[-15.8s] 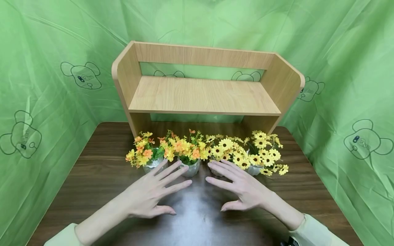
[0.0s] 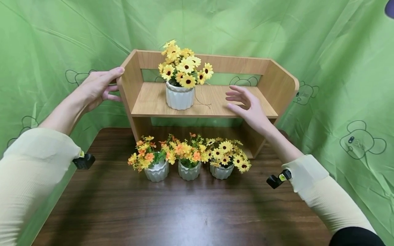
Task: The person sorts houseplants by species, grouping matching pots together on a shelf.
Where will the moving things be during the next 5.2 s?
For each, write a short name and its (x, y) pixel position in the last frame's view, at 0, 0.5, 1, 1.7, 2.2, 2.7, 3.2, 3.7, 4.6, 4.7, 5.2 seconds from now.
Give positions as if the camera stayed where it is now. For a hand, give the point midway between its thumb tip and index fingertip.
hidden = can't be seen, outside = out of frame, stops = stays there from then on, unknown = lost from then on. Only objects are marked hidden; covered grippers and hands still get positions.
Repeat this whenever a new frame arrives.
right hand: (229, 95) (241, 106) (246, 121) (245, 134) (245, 143) (245, 150) (242, 158) (232, 163) (223, 165) (223, 165) (228, 164)

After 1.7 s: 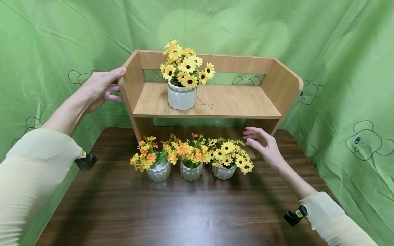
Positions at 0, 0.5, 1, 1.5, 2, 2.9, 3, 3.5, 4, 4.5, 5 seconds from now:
yellow daisies in white pot: (226, 161) (226, 161) (226, 161) (226, 161) (226, 161) (225, 161) (225, 161) (231, 160) (237, 157) (244, 152) (253, 145)
right hand: (247, 135) (248, 144) (247, 150) (245, 158) (235, 164) (225, 166) (225, 166) (231, 165) (237, 162) (247, 158) (261, 147)

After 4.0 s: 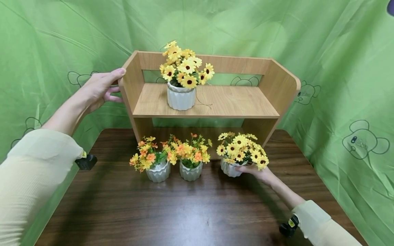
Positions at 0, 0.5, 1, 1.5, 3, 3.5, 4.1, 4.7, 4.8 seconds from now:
yellow daisies in white pot: (236, 156) (243, 152) (252, 145) (259, 131) (255, 88) (247, 82) (243, 82) (240, 84) (240, 85)
right hand: (236, 162) (246, 158) (260, 146) (260, 133) (253, 93) (246, 85) (242, 85) (239, 89) (239, 89)

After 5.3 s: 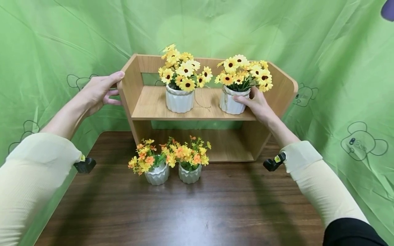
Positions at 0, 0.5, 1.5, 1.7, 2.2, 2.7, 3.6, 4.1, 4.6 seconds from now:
right hand: (236, 90) (236, 89) (242, 90) (246, 91) (254, 99) (249, 117) (221, 148) (206, 160) (195, 165)

